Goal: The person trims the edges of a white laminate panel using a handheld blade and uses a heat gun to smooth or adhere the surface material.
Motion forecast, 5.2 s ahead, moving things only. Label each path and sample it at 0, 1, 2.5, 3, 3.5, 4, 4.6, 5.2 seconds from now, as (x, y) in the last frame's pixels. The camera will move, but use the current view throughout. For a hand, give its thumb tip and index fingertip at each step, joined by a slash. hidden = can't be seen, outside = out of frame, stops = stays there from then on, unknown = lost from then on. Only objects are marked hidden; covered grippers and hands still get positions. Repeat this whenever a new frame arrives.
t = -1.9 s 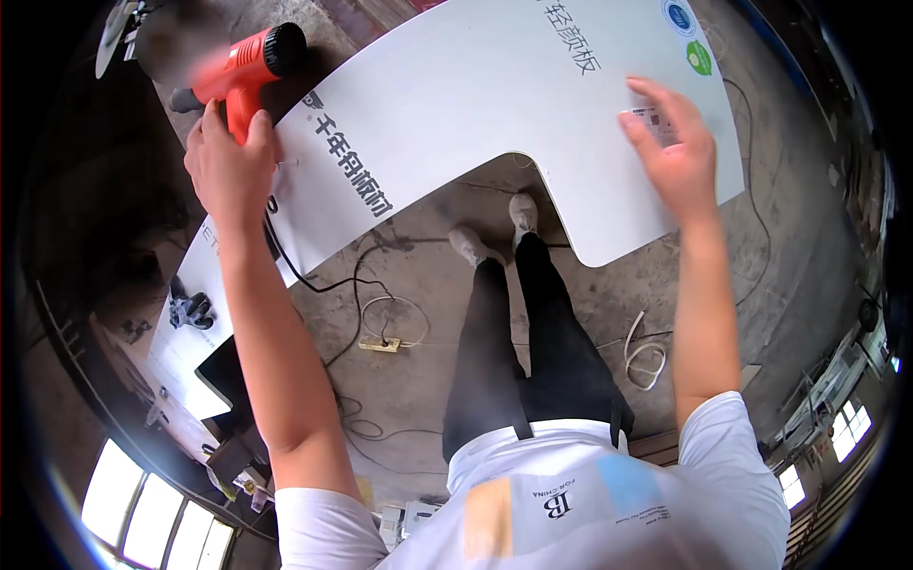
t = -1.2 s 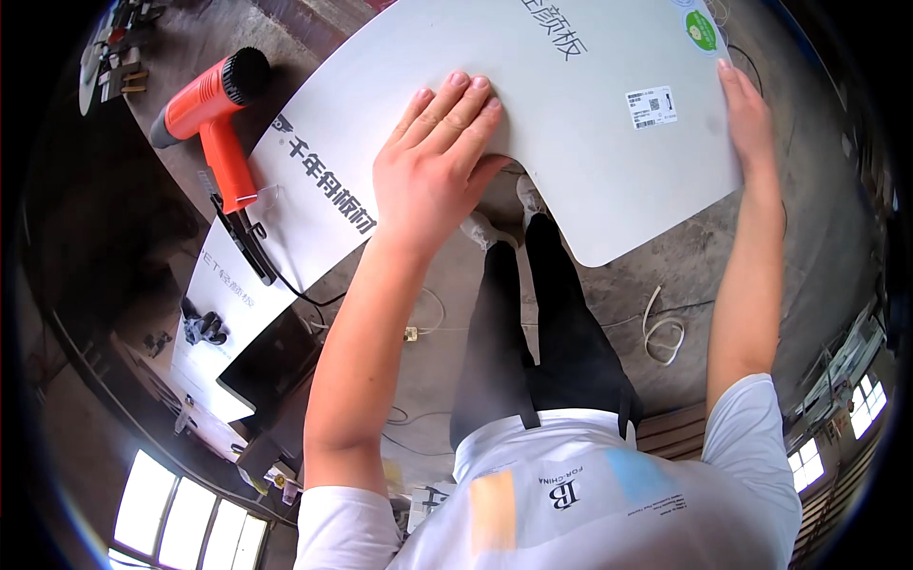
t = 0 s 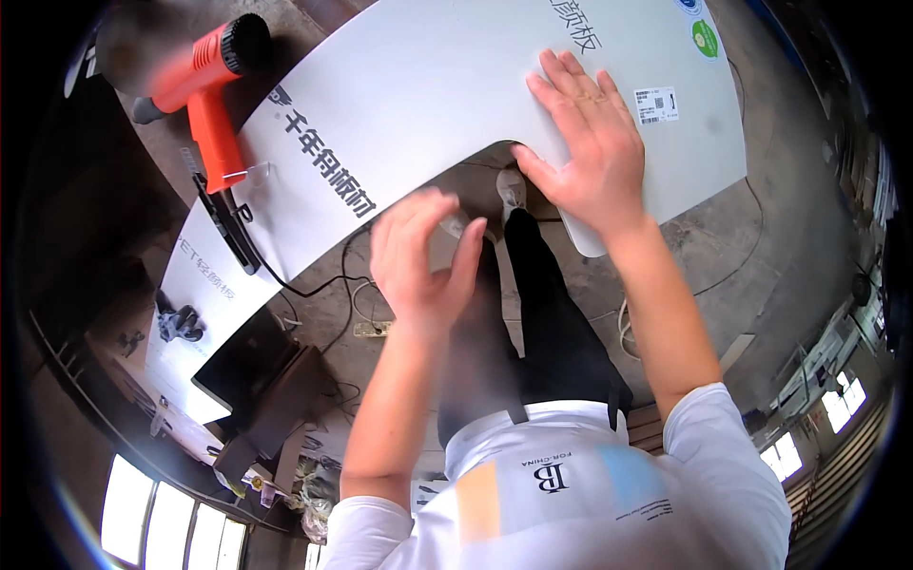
left hand: (478, 219)/(444, 190) (403, 167)/(417, 97) (502, 140)/(467, 85) (494, 136)/(475, 94) (501, 135)/(478, 100) (515, 134)/(495, 95) (512, 195)/(505, 157) (558, 207)/(528, 142)
right hand: (525, 146)/(534, 83) (526, 136)/(536, 87) (718, 64)/(713, 74) (719, 63)/(711, 72) unknown

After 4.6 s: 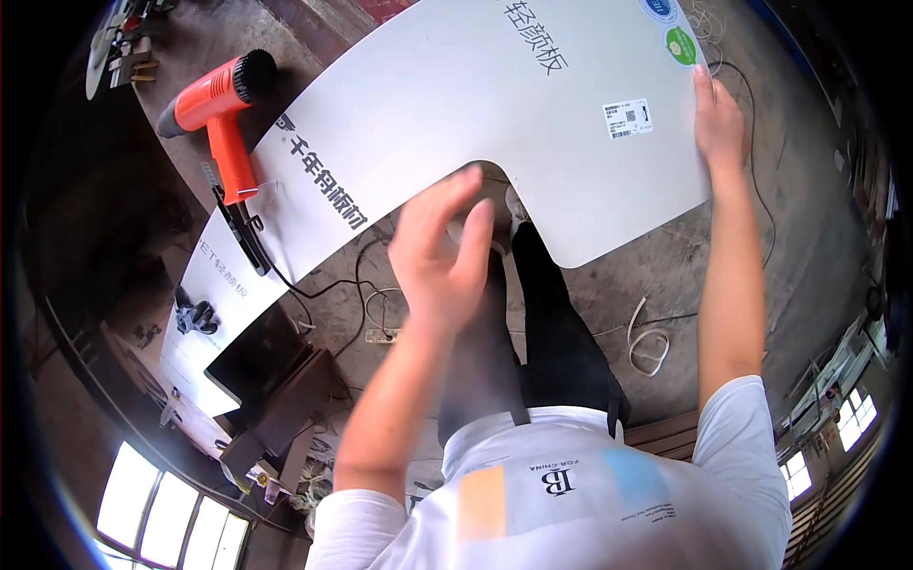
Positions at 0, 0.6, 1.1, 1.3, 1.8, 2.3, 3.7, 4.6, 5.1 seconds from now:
black utility knife: (241, 228) (241, 228) (241, 228) (241, 228) (241, 228) (241, 228) (458, 198) (466, 192) (479, 240)
left hand: (482, 209)/(475, 175) (531, 219)/(507, 158) (538, 214)/(512, 147) (531, 237)/(494, 168) (540, 221)/(512, 173) (324, 263)/(315, 236) (463, 219)/(480, 221) (475, 214)/(489, 213) (492, 258)/(500, 259)
right hand: (696, 69)/(701, 76) (693, 66)/(694, 80) (694, 66)/(693, 83) (695, 66)/(693, 82) (700, 67)/(697, 78) (704, 76)/(704, 82) (461, 199)/(446, 211) (470, 190)/(457, 204) (492, 200)/(478, 201)

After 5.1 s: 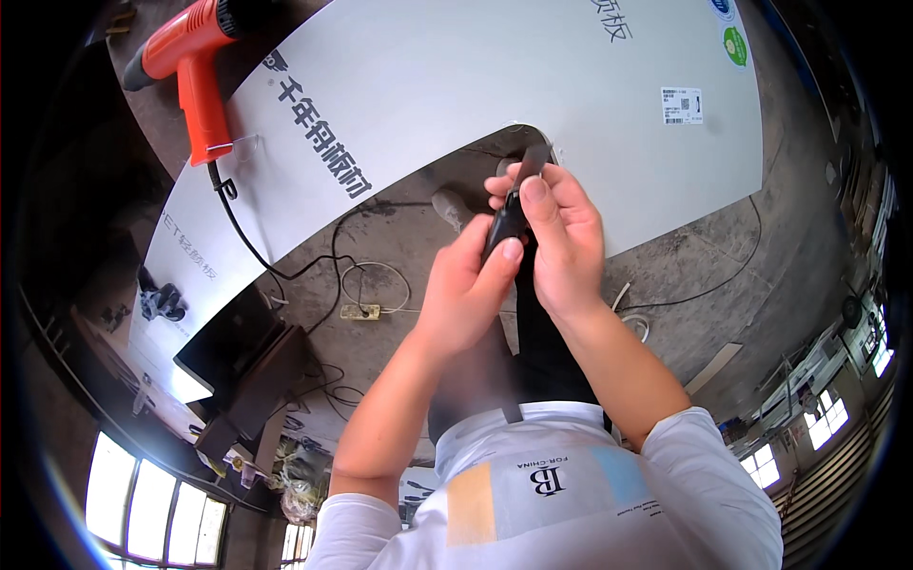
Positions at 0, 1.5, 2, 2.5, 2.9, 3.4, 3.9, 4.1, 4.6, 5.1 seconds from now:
black utility knife: (509, 221) (493, 168) (494, 168) (504, 172) (514, 209) (421, 252) (406, 275) (375, 295) (426, 343) hidden
left hand: (515, 242)/(520, 243) (504, 190)/(510, 189) (504, 189)/(512, 188) (513, 188)/(519, 188) (521, 227)/(523, 217) (450, 271)/(464, 264) (422, 290)/(438, 282) (393, 308)/(410, 294) (453, 348)/(422, 315) (409, 410)/(411, 396)
right hand: (530, 175)/(507, 175) (502, 144)/(487, 155) (503, 144)/(485, 153) (518, 147)/(496, 156) (541, 178)/(517, 181) (511, 201)/(534, 217) (517, 136)/(532, 129) (473, 289)/(497, 282) (447, 371)/(432, 332) (261, 53)/(320, 16)

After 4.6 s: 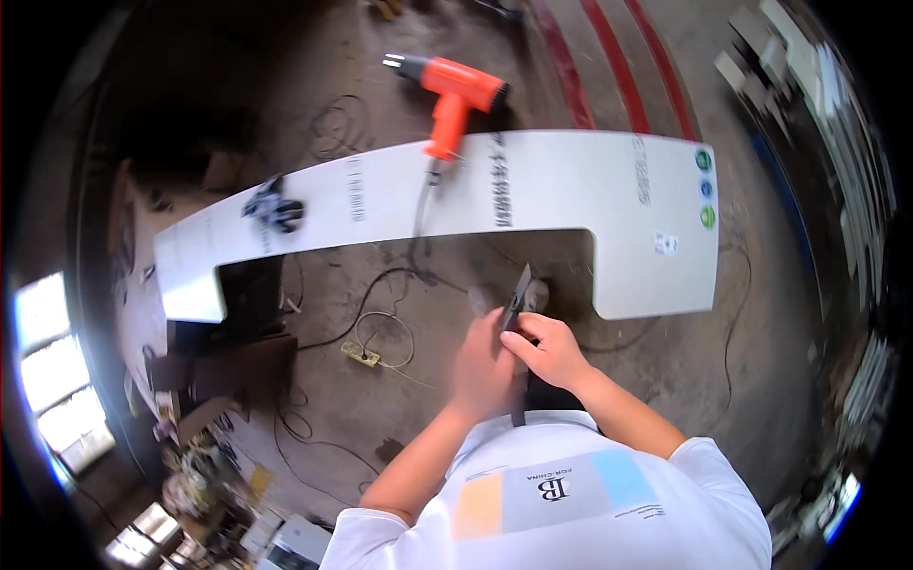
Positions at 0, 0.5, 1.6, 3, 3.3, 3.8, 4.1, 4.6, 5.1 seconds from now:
orange heat gun: (455, 88) (463, 82) (186, 290) (166, 332) stops
black utility knife: (512, 309) hidden (231, 343) (195, 324) (196, 314) (187, 307) stops
left hand: (507, 338)/(497, 311) (419, 406)/(419, 400) (231, 332)/(236, 328) (194, 322)/(196, 320) (194, 314)/(201, 311) (186, 306)/(190, 312) stops
right hand: (506, 343)/(500, 322) (472, 118)/(504, 119) (219, 309)/(226, 308) (222, 175)/(243, 163) stops

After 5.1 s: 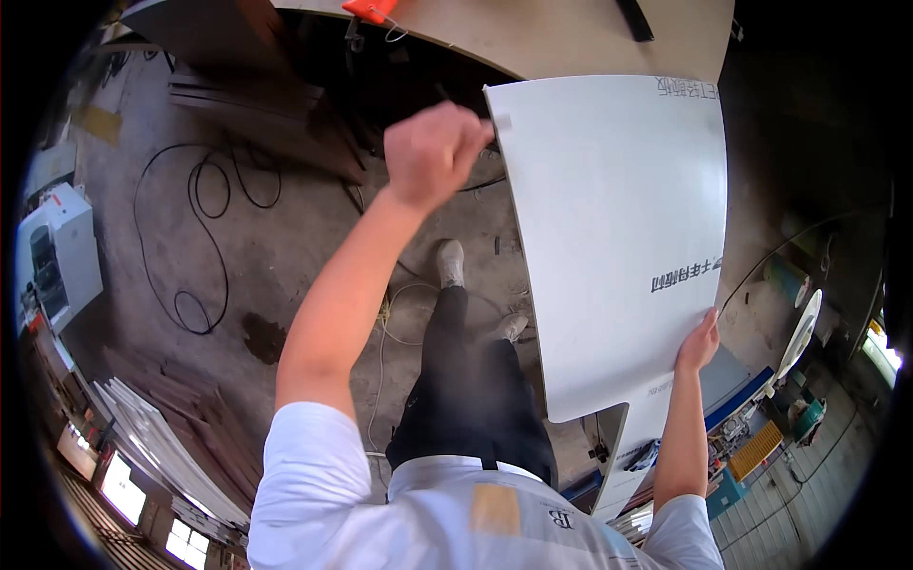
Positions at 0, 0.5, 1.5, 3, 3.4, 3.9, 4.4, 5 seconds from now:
black utility knife: (494, 127) (468, 68) (497, 111) (486, 152) hidden hidden hidden (527, 335)
left hand: (491, 125)/(471, 136) (487, 73)/(478, 76) (481, 119)/(495, 111) (484, 162)/(489, 148) (534, 397)/(549, 392) (466, 133)/(466, 120) (523, 344)/(540, 342) (518, 343)/(531, 337)
right hand: (714, 307)/(704, 305) (715, 306)/(703, 305) (714, 301)/(701, 300) (712, 286)/(701, 284) (713, 284)/(702, 281) (709, 279)/(704, 273) (709, 274)/(707, 267) (702, 270)/(708, 257)

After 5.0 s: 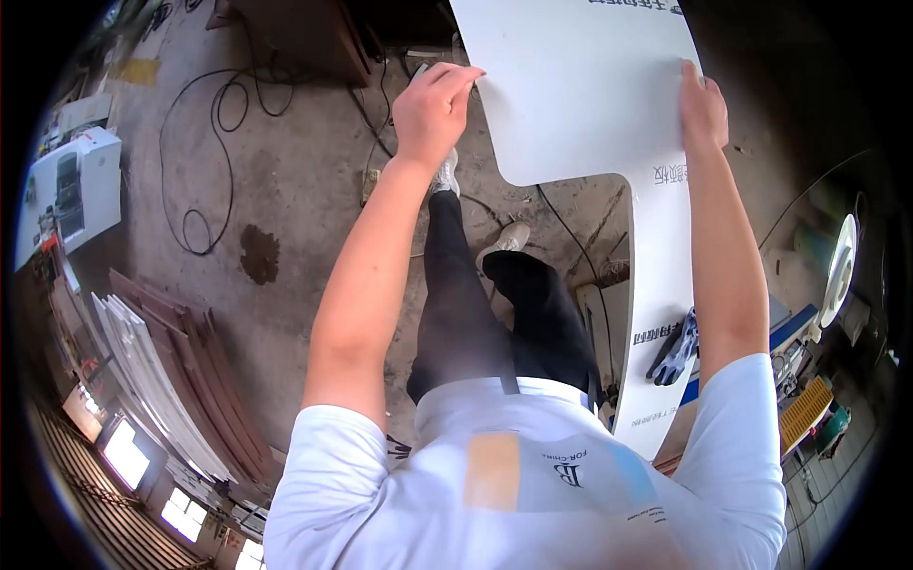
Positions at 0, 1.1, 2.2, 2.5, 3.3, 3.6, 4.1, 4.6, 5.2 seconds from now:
black utility knife: (475, 78) (503, 152) (478, 92) outside (497, 205) (514, 238) (596, 175) (570, 175) (592, 168)
left hand: (468, 93)/(479, 79) (497, 175)/(506, 159) (504, 87)/(490, 105) outside (519, 207)/(506, 212) (524, 236)/(521, 228) (597, 183)/(587, 184) (582, 179)/(571, 198) (594, 173)/(580, 197)

